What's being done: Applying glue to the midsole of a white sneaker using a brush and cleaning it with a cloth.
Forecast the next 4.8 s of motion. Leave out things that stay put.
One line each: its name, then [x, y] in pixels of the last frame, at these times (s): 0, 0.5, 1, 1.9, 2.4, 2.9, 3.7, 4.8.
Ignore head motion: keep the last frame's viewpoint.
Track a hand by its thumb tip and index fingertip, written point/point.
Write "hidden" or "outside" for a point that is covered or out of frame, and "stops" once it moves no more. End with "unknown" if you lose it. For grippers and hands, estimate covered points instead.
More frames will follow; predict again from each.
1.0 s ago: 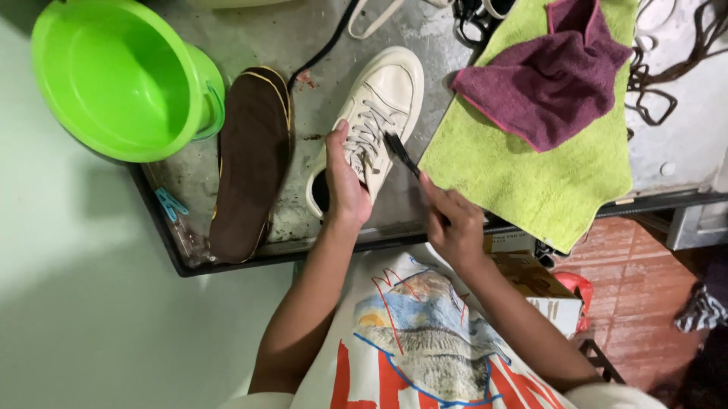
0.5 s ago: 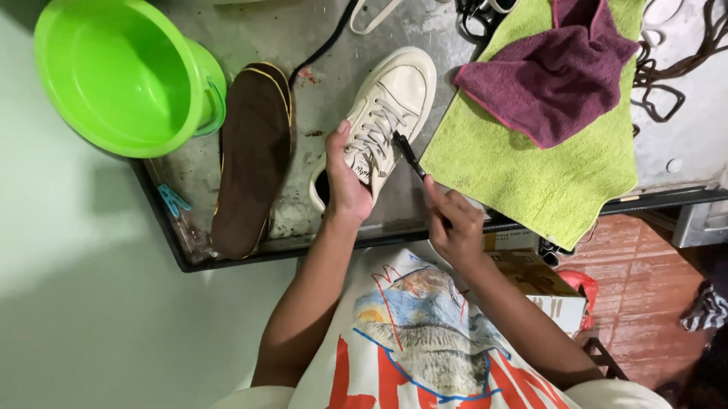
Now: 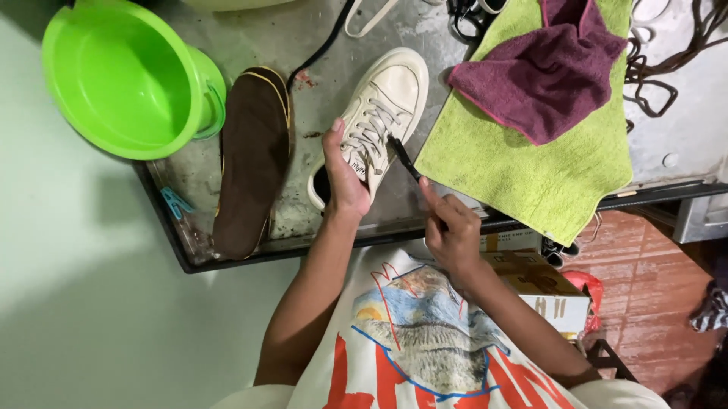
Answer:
small black brush: [411, 167] [408, 160] [415, 140] [426, 141] [429, 149] [416, 134] [418, 140] [407, 129]
left hand: [332, 122]/[355, 108] [333, 113]/[359, 102] [341, 108]/[368, 104] [351, 105]/[380, 109] [349, 101]/[377, 104] [348, 103]/[376, 104] [361, 100]/[379, 106] [369, 103]/[368, 128]
right hand: [432, 202]/[420, 184] [430, 198]/[418, 177] [438, 180]/[426, 157] [458, 176]/[442, 156] [459, 183]/[445, 162] [443, 169]/[430, 147] [446, 175]/[429, 155] [439, 166]/[416, 145]

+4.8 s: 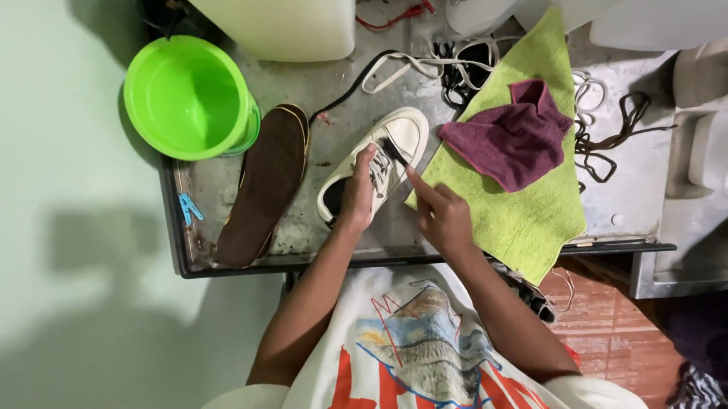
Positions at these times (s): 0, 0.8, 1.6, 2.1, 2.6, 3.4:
small black brush: [402, 161] [420, 177] [402, 155] [404, 150] [406, 143] [430, 164]
right hand: [426, 194]/[409, 174] [442, 208]/[428, 187] [422, 185]/[410, 166] [427, 180]/[412, 159] [428, 172]/[411, 151] [449, 192]/[437, 172]

